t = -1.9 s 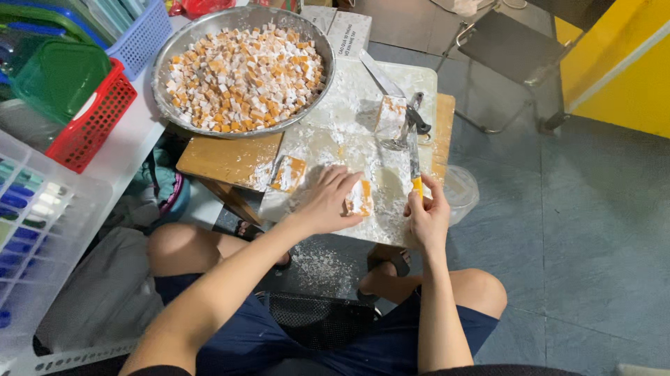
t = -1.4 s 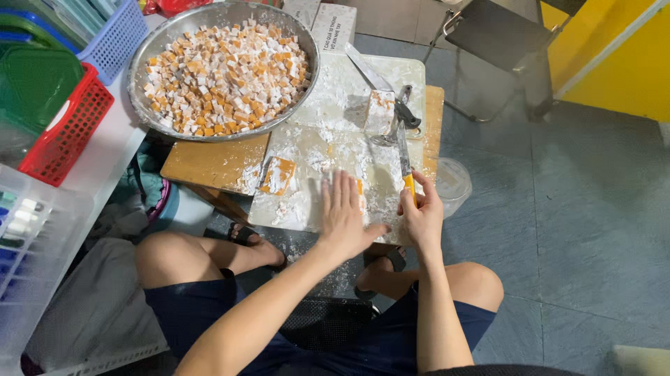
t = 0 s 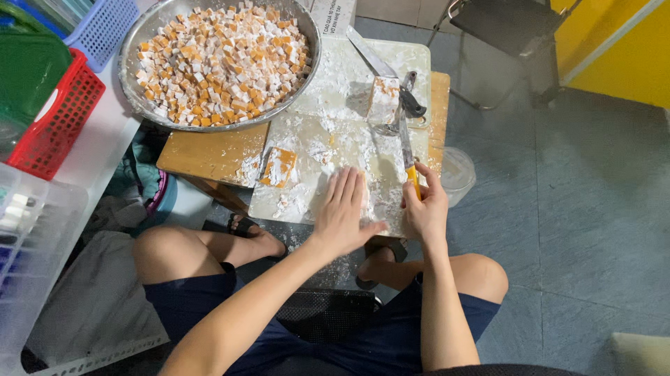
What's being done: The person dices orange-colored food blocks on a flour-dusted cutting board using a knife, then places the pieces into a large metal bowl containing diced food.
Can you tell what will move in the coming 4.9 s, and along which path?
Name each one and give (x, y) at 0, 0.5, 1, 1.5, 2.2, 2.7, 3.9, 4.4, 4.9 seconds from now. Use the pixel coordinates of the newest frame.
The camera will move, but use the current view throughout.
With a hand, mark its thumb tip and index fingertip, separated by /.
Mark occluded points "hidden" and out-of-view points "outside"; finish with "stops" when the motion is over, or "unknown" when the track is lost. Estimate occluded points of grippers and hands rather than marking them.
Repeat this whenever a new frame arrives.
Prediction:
small yellow-handled knife: (408, 158) (406, 158) (404, 158) (404, 159) (404, 160) (393, 178) (359, 204) (358, 210) (350, 211)
left hand: (392, 237)/(362, 183) (391, 233)/(360, 182) (386, 225)/(355, 179) (393, 233)/(361, 181) (395, 248)/(367, 194) (363, 218)/(342, 168) (354, 212)/(346, 172) (353, 213)/(345, 175) (343, 217)/(335, 177)
right hand: (409, 188)/(416, 168) (408, 189)/(413, 169) (406, 190)/(411, 168) (405, 189)/(411, 168) (406, 192)/(411, 170) (394, 208)/(399, 186) (364, 244)/(363, 214) (363, 246)/(362, 218) (355, 250)/(355, 220)

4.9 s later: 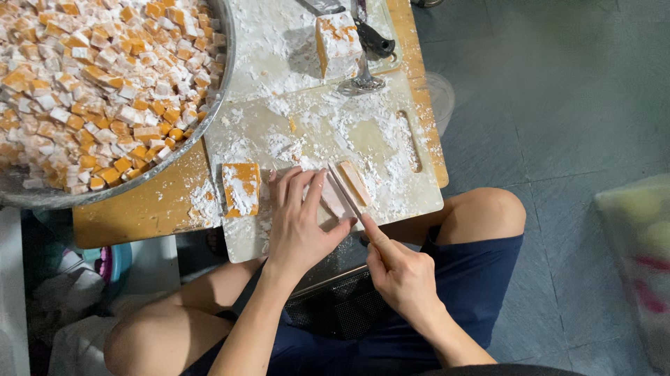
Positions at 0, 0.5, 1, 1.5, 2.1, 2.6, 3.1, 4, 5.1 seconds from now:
small yellow-handled knife: (356, 210) (355, 208) (355, 207) (353, 210) (353, 213) (348, 218) (344, 210) (341, 216) (341, 228)
left hand: (351, 222)/(324, 178) (355, 217)/(323, 175) (354, 213)/(322, 172) (353, 213)/(321, 172) (349, 223)/(321, 179) (343, 226)/(312, 183) (343, 220)/(310, 180) (340, 226)/(310, 186) (342, 239)/(305, 181)
right hand: (378, 251)/(368, 222) (379, 252)/(366, 217) (381, 250)/(367, 215) (378, 251)/(364, 217) (372, 252)/(361, 223) (372, 256)/(360, 224) (371, 252)/(354, 215) (364, 255)/(348, 228) (368, 268)/(350, 239)

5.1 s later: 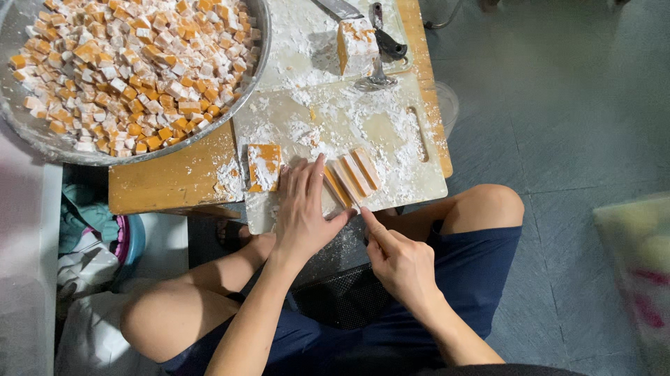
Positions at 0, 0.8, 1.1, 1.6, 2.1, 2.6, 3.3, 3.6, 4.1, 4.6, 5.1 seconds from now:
small yellow-handled knife: (354, 206) (370, 206) (372, 205) (383, 195) (381, 198) (384, 198) (375, 204) (377, 205) (408, 190) (412, 191) (400, 201)
flour-dusted orange food slab: (350, 179) (348, 181) (351, 179) (347, 183) (347, 183) (346, 185) (345, 187) (346, 187) (341, 190) (342, 191) (342, 197)
left hand: (354, 217)/(323, 160) (353, 217)/(328, 159) (353, 215)/(330, 160) (358, 215)/(333, 158) (358, 214)/(334, 161) (358, 214)/(334, 162) (361, 213)/(337, 161) (361, 211)/(335, 162) (351, 232)/(350, 169) (330, 205)/(354, 191) (358, 209)/(341, 188)
right hand: (377, 244)/(362, 215) (386, 244)/(373, 213) (386, 242)/(378, 211) (398, 237)/(391, 203) (394, 236)/(387, 205) (397, 236)/(390, 204) (390, 236)/(381, 208) (392, 240)/(379, 210) (414, 217)/(409, 191) (418, 221)/(415, 195) (403, 228)/(405, 206)

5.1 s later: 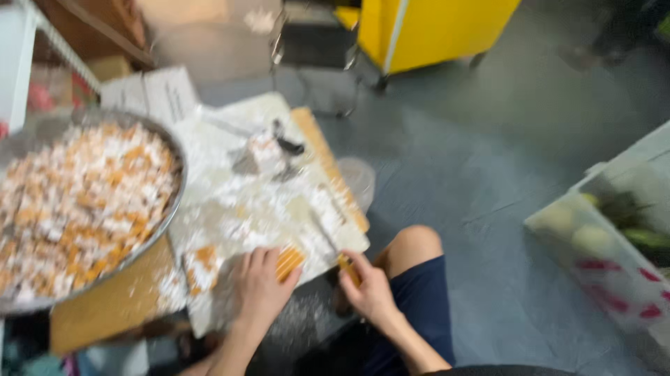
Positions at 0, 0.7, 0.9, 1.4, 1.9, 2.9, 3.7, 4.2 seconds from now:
small yellow-handled knife: (336, 253) (309, 254) (308, 252) (303, 253) (304, 258) (273, 263) (278, 306) (294, 280)
left hand: (301, 270)/(282, 255) (296, 264)/(278, 244) (295, 263)/(280, 243) (297, 263)/(283, 243) (299, 260)/(283, 243) (281, 269)/(282, 282) (221, 248)/(229, 257) (228, 249)/(231, 246)
right hand: (345, 276)/(343, 256) (327, 282)/(317, 258) (327, 280)/(314, 256) (328, 281)/(312, 259) (328, 287)/(313, 264) (291, 298)/(286, 275) (297, 332)/(288, 307) (309, 311)/(304, 284)

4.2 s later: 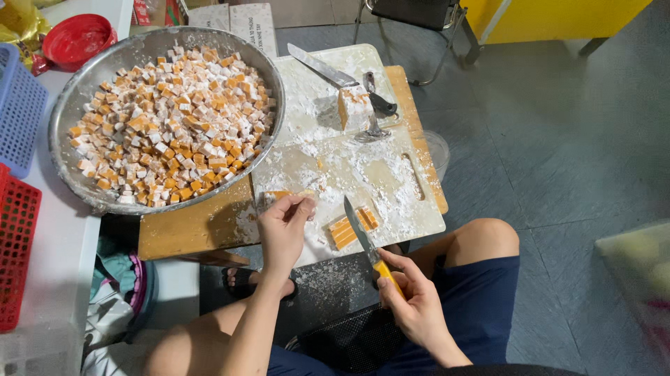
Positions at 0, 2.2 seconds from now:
left hand: (311, 206)/(313, 203) (295, 179)/(299, 175)

